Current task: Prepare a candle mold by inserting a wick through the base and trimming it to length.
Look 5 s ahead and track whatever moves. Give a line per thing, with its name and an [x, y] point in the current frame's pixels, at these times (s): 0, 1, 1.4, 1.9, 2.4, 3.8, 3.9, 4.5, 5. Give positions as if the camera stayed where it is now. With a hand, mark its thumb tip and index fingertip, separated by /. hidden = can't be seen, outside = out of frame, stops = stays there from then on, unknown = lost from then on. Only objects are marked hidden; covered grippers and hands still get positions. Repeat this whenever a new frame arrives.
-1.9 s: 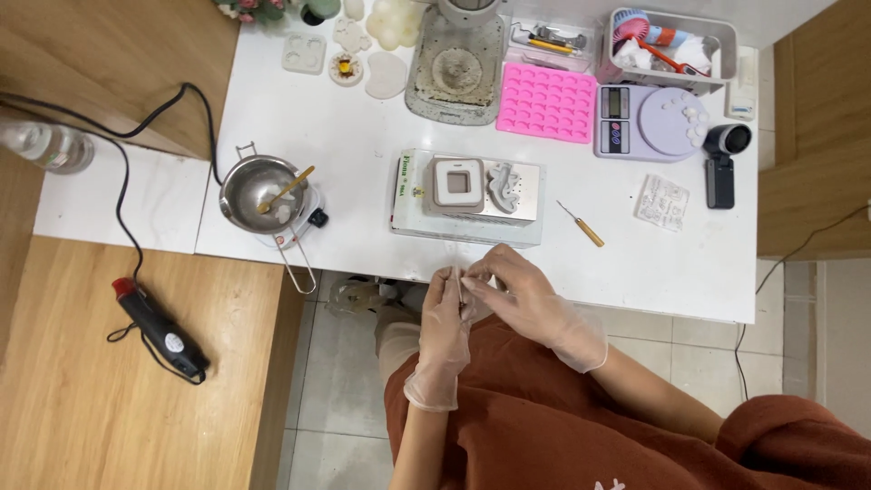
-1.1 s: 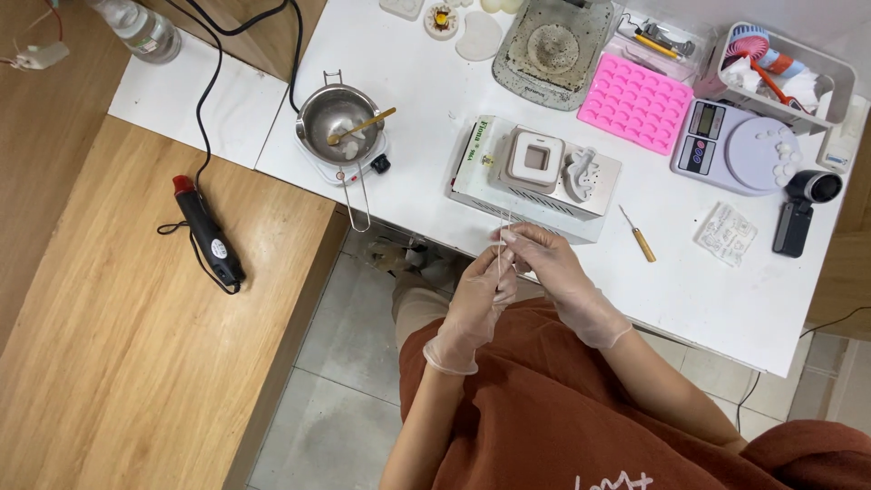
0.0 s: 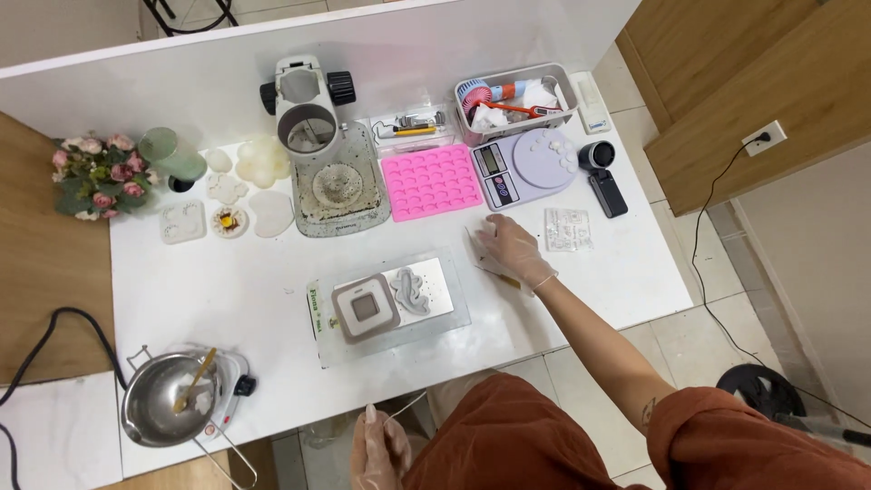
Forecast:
black-handled scissors: hidden [482, 110] [483, 119] [551, 137] [434, 443] [504, 372] [488, 388] [468, 394] [461, 391]
white wick with metal tab: [407, 407] [384, 377] [375, 381] [419, 365] [406, 398] [406, 314] [417, 316] [424, 343] [420, 342]
left hand: [366, 408]/[386, 431] [378, 411]/[378, 388] [374, 413]/[370, 392] [406, 377]/[420, 362] [420, 415]/[433, 406] [397, 344]/[401, 332] [404, 342]/[408, 332] [425, 353]/[424, 350] [420, 350]/[419, 348]
right hand: [482, 232]/[491, 217] [483, 108]/[492, 105] [472, 109]/[480, 113] [575, 138]/[570, 158] [493, 469]/[479, 452] [501, 415]/[494, 402] [497, 423]/[493, 418] [473, 408]/[491, 433] [466, 399]/[482, 428]

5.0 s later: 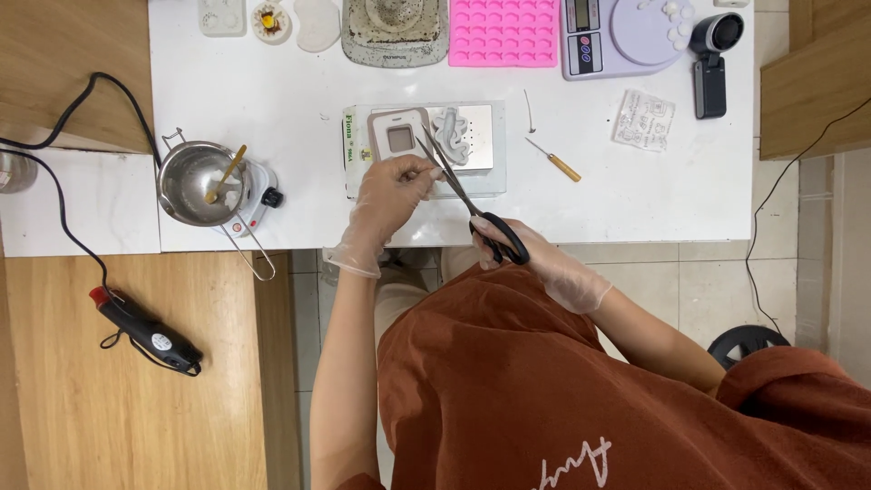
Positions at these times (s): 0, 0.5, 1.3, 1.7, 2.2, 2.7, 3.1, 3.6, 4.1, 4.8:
black-handled scissors: [474, 211] [454, 200] [430, 194] [431, 196] [434, 198] [436, 203] [442, 196] stops
white wick with metal tab: [438, 166] [417, 163] [398, 162] [397, 163] [398, 163] [398, 165] [409, 165] stops
left hand: [437, 173]/[436, 174] [417, 167]/[419, 172] [396, 162]/[396, 162] [394, 160]/[395, 163] [393, 161]/[396, 164] [395, 166]/[397, 169] [407, 165]/[408, 169] [405, 158]/[411, 170] [401, 160]/[410, 171] [408, 165]/[411, 172]
right hand: [478, 216]/[486, 254] [455, 205]/[470, 243] [432, 198]/[447, 236] [431, 202]/[448, 236] [436, 207]/[458, 239] [436, 208]/[463, 243] [446, 200]/[459, 244] [447, 193]/[455, 241] [446, 198]/[460, 244] [448, 193]/[448, 238]

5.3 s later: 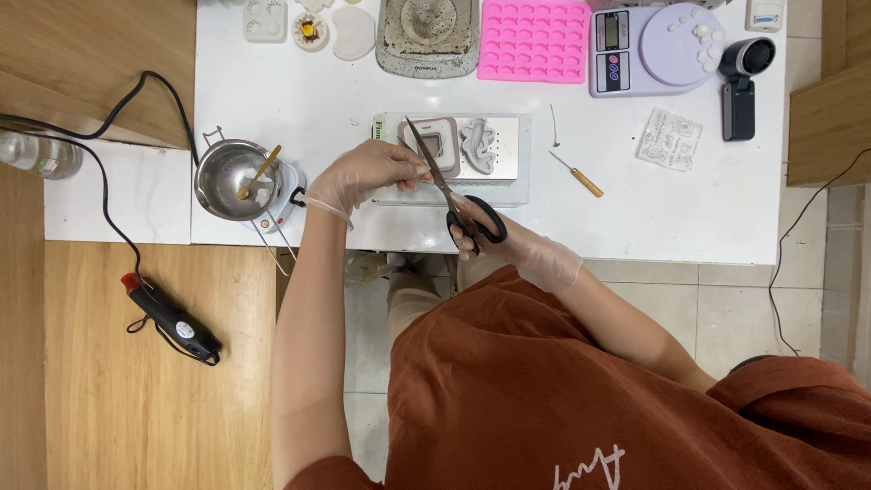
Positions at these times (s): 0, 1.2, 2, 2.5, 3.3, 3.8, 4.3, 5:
black-handled scissors: [449, 197] [451, 194] [462, 202] [467, 200] [609, 136] outside [618, 91] outside
white wick with metal tab: [426, 167] [421, 163] [425, 171] [425, 165] [396, 183] [363, 194] [392, 203] [399, 217]
left hand: [426, 172]/[427, 177] [422, 166]/[423, 170] [424, 175]/[423, 173] [423, 168]/[425, 168] [394, 186]/[412, 199] [360, 199]/[377, 206] [387, 206]/[406, 214] [398, 221]/[414, 228]
right hand: [455, 195]/[460, 232] [462, 200]/[465, 245] [464, 203]/[482, 243] [472, 191]/[481, 239] [602, 155]/[605, 167] outside [620, 110]/[635, 91] outside

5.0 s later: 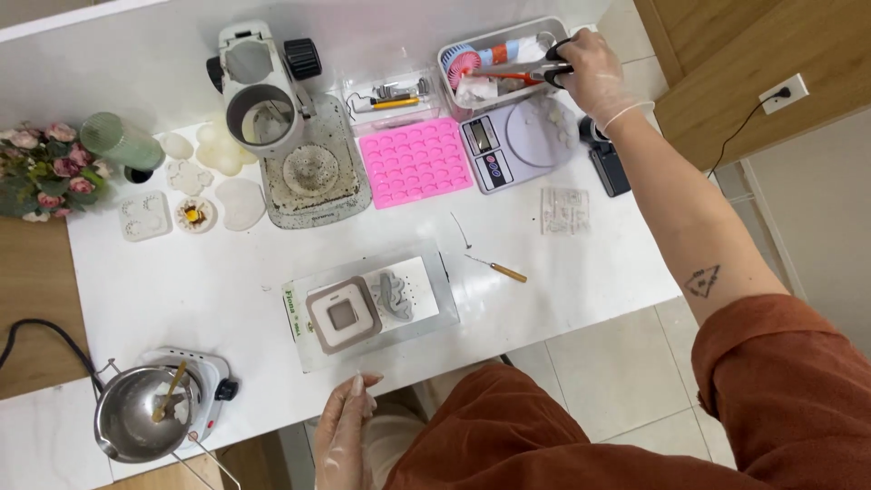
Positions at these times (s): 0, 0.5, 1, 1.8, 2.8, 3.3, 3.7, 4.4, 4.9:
black-handled scissors: [533, 69] [522, 75] [555, 167] stops
white wick with metal tab: [359, 377] [362, 367] [455, 351] [488, 413] [481, 406] [520, 270] [526, 292] [529, 250] [529, 250]
left hand: [359, 383]/[377, 382] [359, 375]/[378, 374] [449, 346]/[478, 359] [472, 403]/[507, 431] [472, 408]/[488, 396] [452, 414]/[481, 399] [468, 443]/[489, 430] [399, 439]/[419, 409] [365, 463]/[387, 431]
right hand: [559, 76]/[558, 56] [549, 69]/[541, 59] [480, 291]/[458, 280] [491, 394]/[486, 404] [483, 407]/[479, 404] [517, 257]/[518, 265] [514, 285]/[522, 283] [515, 242]/[518, 231] [409, 374]/[400, 354]

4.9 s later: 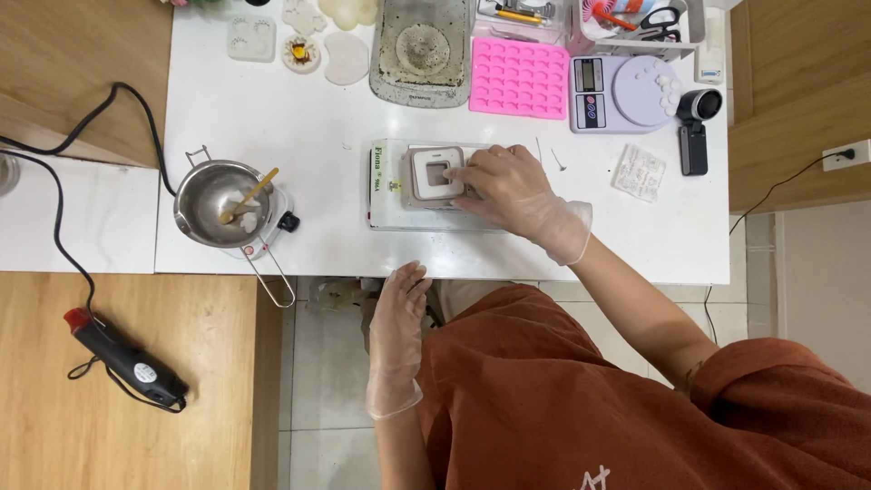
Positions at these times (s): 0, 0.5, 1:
short white wick piece: hidden [449, 187] [458, 244]
left hand: [393, 278]/[414, 264] [398, 278]/[420, 265] [465, 262]/[439, 228]
right hand: [461, 200]/[458, 176] [456, 196]/[452, 189] [476, 229]/[478, 228]

